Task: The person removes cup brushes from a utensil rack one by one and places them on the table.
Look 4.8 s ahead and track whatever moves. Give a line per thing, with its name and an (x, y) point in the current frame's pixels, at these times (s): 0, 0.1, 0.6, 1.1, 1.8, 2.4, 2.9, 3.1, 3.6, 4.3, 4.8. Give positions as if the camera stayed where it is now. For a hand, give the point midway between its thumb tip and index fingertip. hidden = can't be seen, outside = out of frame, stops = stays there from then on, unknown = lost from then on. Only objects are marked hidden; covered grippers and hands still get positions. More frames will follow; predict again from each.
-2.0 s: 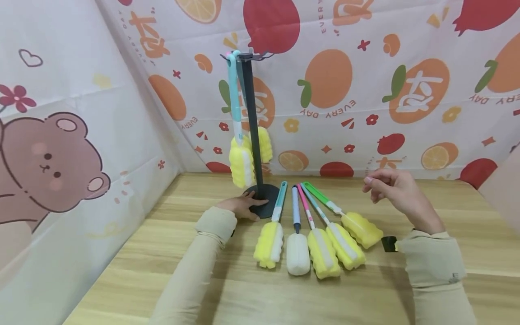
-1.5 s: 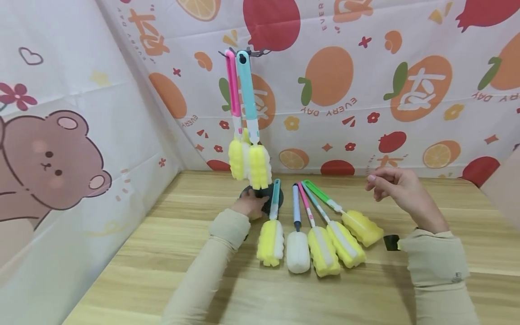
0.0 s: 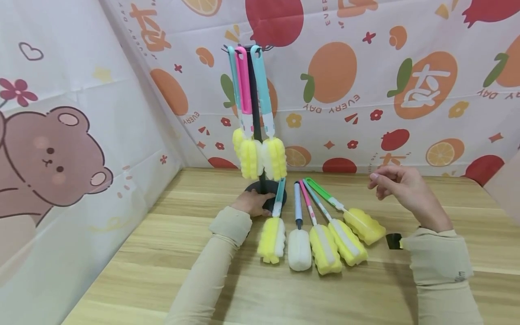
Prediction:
left hand: (260, 205) (260, 206) (259, 209) (252, 213) (253, 218) (251, 220) stops
right hand: (358, 178) (358, 179) (359, 179) (354, 179) (344, 169) (322, 153) (306, 146) (300, 144) (286, 139) (271, 132) (264, 128)

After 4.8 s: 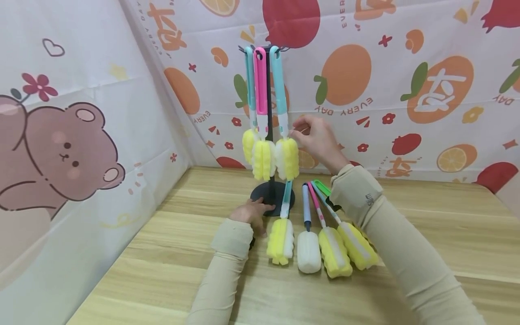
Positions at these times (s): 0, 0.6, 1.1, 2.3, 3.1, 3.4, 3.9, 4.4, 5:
sponge cup brush with light blue handle: (283, 115) (282, 115) (283, 116) (289, 111) (293, 112) (294, 116) (296, 119) (298, 123) (301, 129)
right hand: (277, 128) (270, 126) (268, 131) (272, 125) (276, 127) (278, 130) (280, 133) (282, 137) (284, 141)

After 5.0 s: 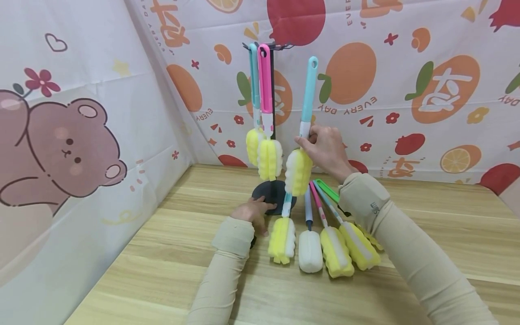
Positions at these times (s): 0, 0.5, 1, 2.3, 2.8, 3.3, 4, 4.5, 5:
sponge cup brush with light blue handle: (305, 127) (305, 136) (305, 142) (303, 163) (302, 171) (302, 180) (300, 194) (300, 198) (300, 203)
right hand: (287, 140) (287, 145) (287, 150) (286, 166) (284, 175) (286, 183) (285, 196) (285, 199) (284, 201)

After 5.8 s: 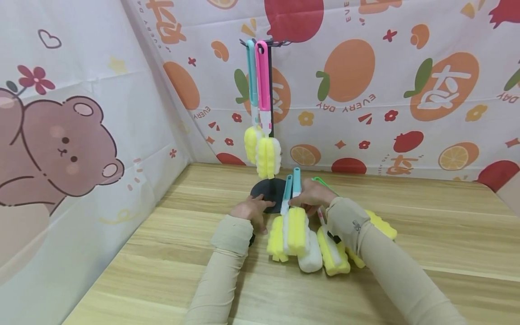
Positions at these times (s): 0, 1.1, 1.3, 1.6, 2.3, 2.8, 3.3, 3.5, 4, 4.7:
right hand: (281, 204) (286, 204) (285, 202) (283, 196) (282, 187) (281, 179) (278, 173) (278, 169) (277, 157) (274, 144)

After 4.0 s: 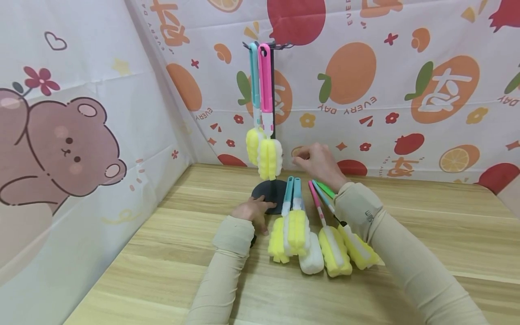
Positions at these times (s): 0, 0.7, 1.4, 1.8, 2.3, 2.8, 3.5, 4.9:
right hand: (278, 158) (276, 145) (270, 136) (266, 137) (260, 128) (250, 127) (250, 131) (254, 131)

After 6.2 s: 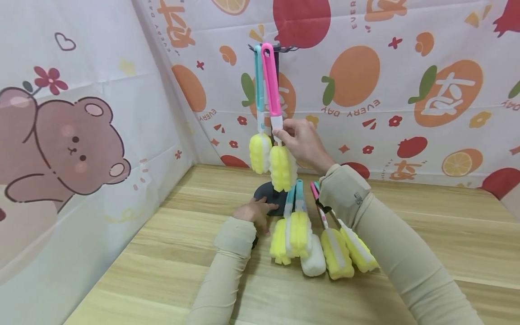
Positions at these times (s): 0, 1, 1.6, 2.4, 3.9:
sponge cup brush with wide pink handle: (276, 119) (279, 121) (288, 125) (299, 130) (312, 143)
right hand: (261, 132) (264, 133) (272, 139) (283, 141) (295, 148)

